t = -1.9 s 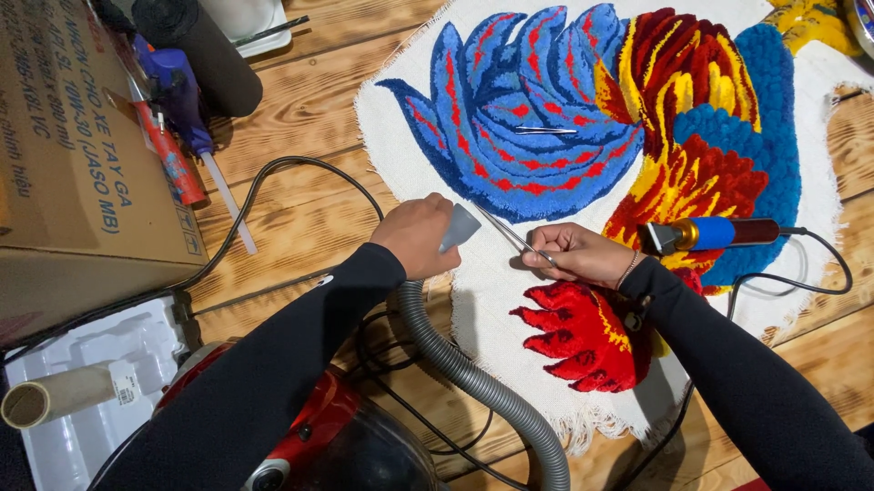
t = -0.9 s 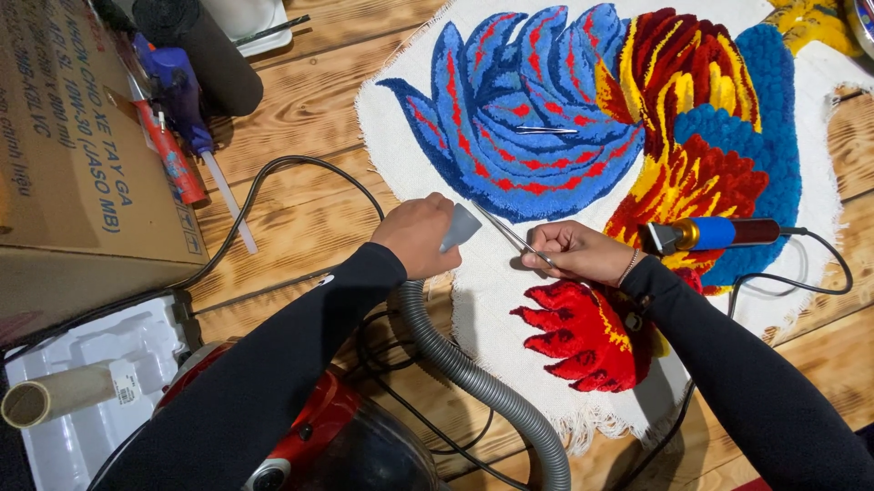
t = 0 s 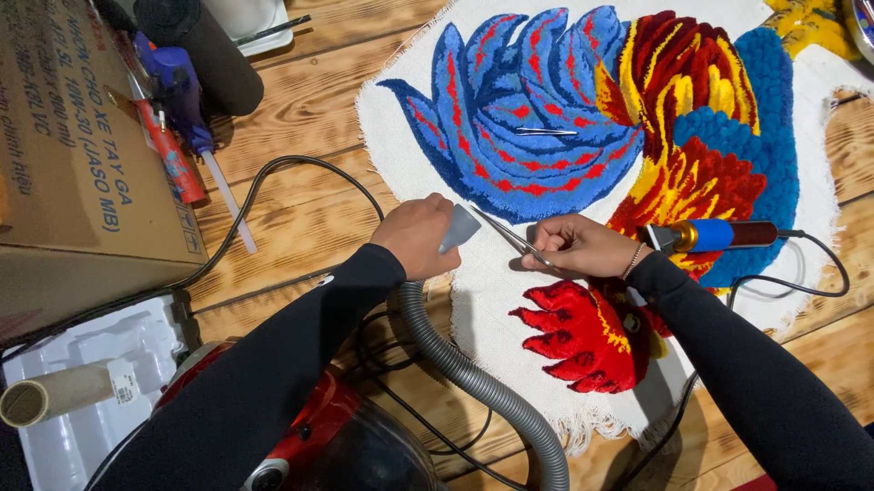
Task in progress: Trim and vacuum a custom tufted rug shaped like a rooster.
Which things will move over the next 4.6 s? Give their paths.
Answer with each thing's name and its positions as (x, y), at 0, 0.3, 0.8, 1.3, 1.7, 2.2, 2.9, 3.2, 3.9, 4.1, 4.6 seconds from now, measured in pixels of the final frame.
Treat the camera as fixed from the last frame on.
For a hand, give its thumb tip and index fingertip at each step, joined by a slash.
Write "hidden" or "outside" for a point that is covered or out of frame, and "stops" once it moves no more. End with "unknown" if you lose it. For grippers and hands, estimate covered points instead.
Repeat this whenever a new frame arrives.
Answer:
silver scissors: (516, 240) (516, 236) (573, 173) (597, 175) (585, 198) (578, 205) (545, 266) stops
grey vacuum nozzle with hose: (459, 228) (460, 229) (480, 211) (424, 214) (471, 203) (481, 236) (490, 250) stops
left hand: (448, 249)/(439, 224) (448, 250)/(439, 223) (472, 231)/(463, 199) (425, 239)/(403, 202) (463, 223)/(446, 187) (477, 261)/(461, 228) (486, 272)/(471, 231) stops
right hand: (534, 257)/(551, 261) (529, 258)/(546, 256) (570, 202)/(583, 207) (596, 219)/(624, 211) (605, 233)/(622, 213) (593, 241)/(612, 221) (565, 302)/(589, 290) (558, 299)/(578, 294) (563, 289)/(572, 296) (557, 291)/(573, 297) (559, 296)/(578, 302)

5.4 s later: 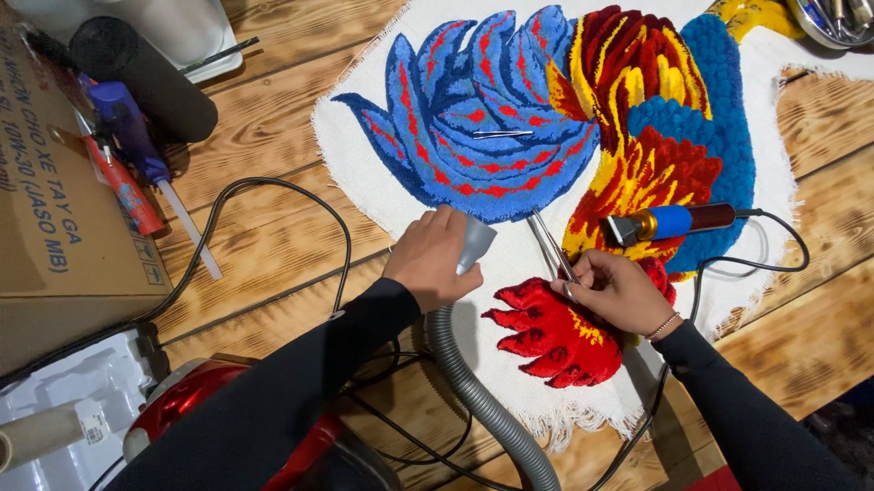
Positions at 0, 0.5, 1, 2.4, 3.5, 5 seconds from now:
silver scissors: (553, 252) (548, 253) (553, 255) (605, 200) (588, 190) (575, 193)
grey vacuum nozzle with hose: (475, 243) (492, 249) (492, 249) (536, 236) (526, 234) (527, 232)
left hand: (473, 268)/(456, 231) (487, 275)/(472, 239) (487, 276)/(472, 240) (546, 251)/(521, 237) (539, 248)/(516, 241) (540, 244)/(516, 235)
right hand: (564, 289)/(582, 289) (555, 292)/(580, 285) (560, 291)/(582, 288) (647, 211)/(634, 206) (626, 195)/(614, 192) (618, 197)/(613, 193)

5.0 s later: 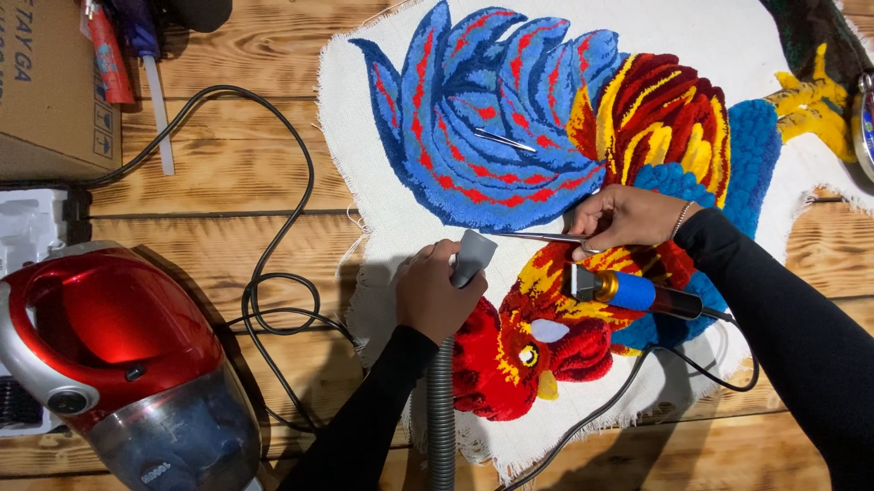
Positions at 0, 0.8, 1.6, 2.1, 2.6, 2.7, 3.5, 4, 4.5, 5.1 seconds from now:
silver scissors: (541, 236) (544, 237) (549, 236) (523, 230) (500, 256) (511, 261) (509, 252) stops
grey vacuum nozzle with hose: (472, 255) (473, 255) (471, 252) (462, 252) (430, 261) (432, 266) stops
left hand: (479, 272)/(461, 254) (478, 272)/(459, 250) (482, 273)/(460, 254) (473, 270)/(449, 252) (445, 279)/(418, 259) (446, 285)/(417, 260) (447, 285)/(420, 263) stops
right hand: (579, 256)/(578, 250) (582, 260)/(578, 254) (588, 253)/(583, 247) (562, 243)/(553, 237) (536, 273)/(535, 265) (546, 277)/(548, 266) (543, 268)/(550, 257) stops

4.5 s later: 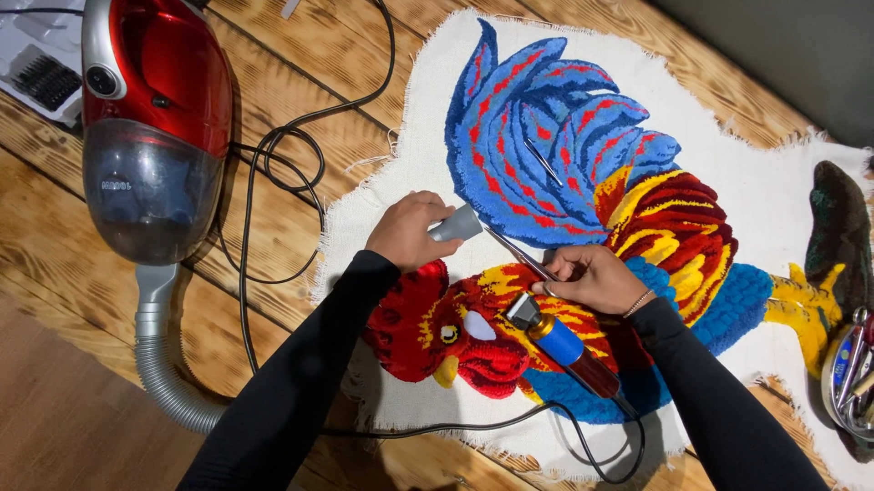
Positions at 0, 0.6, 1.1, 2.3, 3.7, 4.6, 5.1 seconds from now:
silver scissors: (522, 258) (522, 256) (520, 255) (516, 252) (517, 253) (516, 253) (560, 211)
grey vacuum nozzle with hose: (456, 225) (458, 226) (457, 226) (456, 224) (456, 224) (456, 224) (479, 229)
left hand: (457, 244)/(450, 213) (456, 244)/(446, 217) (455, 244)/(446, 217) (455, 244)/(445, 215) (456, 244)/(446, 215) (456, 244)/(447, 216) (474, 249)/(473, 216)
right hand: (540, 291)/(552, 290) (536, 287)/(550, 286) (537, 282)/(550, 284) (537, 278)/(548, 282) (528, 283)/(547, 283) (533, 283)/(547, 283) (560, 253)/(580, 250)

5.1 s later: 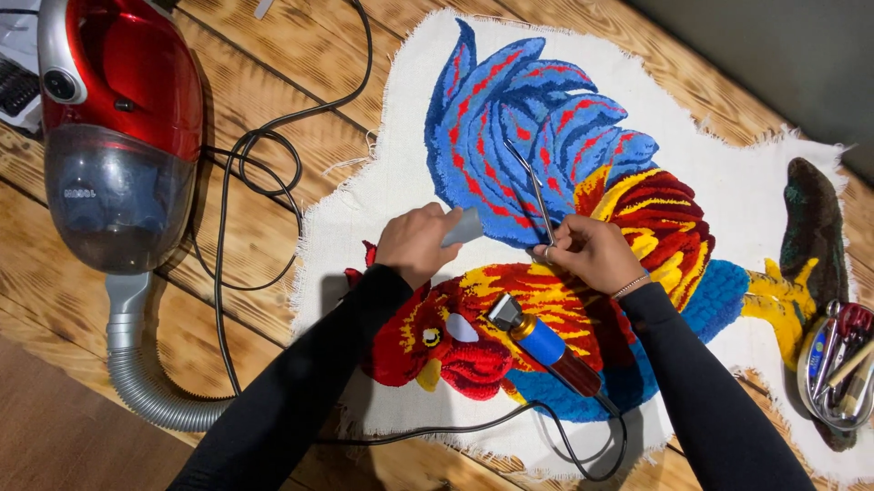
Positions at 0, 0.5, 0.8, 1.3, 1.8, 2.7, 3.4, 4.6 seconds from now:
silver scissors: (542, 209) (544, 192) (546, 189) (555, 192) stops
grey vacuum nozzle with hose: (463, 228) (458, 229) (438, 228) (424, 225) (411, 221) (436, 234) (420, 239) (433, 233)
blue and dark red electric trimmer: (542, 344) (542, 344) (542, 344) (542, 344) (539, 358) (538, 345) (556, 374) (527, 285)
left hand: (458, 248)/(457, 215) (454, 250)/(455, 212) (434, 240)/(428, 204) (425, 239)/(417, 203) (412, 239)/(409, 202) (428, 245)/(439, 209) (411, 255)/(425, 218) (428, 247)/(434, 215)
right hand: (543, 251)/(563, 247) (555, 231)/(563, 223) (567, 238)/(570, 219) (571, 249)/(583, 226) (552, 378)/(542, 387) (565, 356)/(533, 366) (583, 387)/(554, 383) (545, 289)/(541, 292)

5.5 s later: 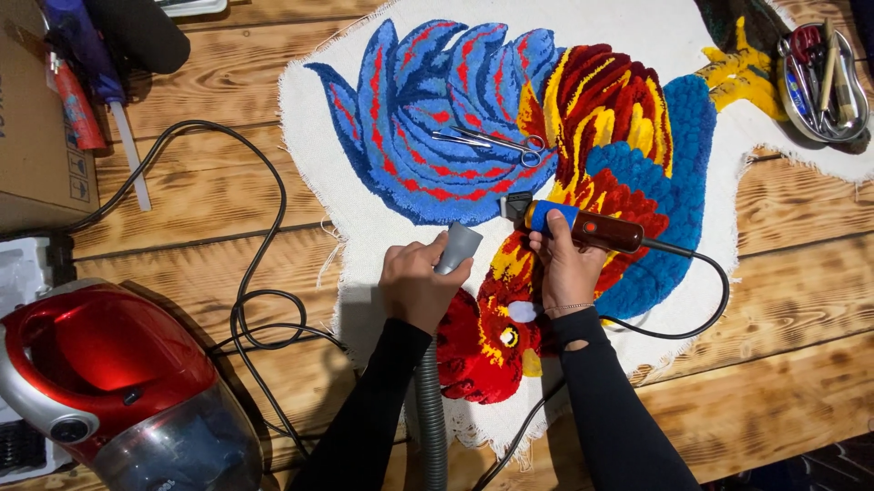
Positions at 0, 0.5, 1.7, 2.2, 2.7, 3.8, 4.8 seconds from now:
blue and dark red electric trimmer: (560, 221) (559, 220) (549, 216) (550, 213) (549, 214) (543, 211) (542, 209)
left hand: (466, 260)/(444, 232) (478, 264)/(456, 253) stops
right hand: (558, 213)/(559, 215) (555, 214)/(558, 216) (546, 212)/(545, 215) (546, 210)/(545, 210) (544, 211)/(543, 211) stops

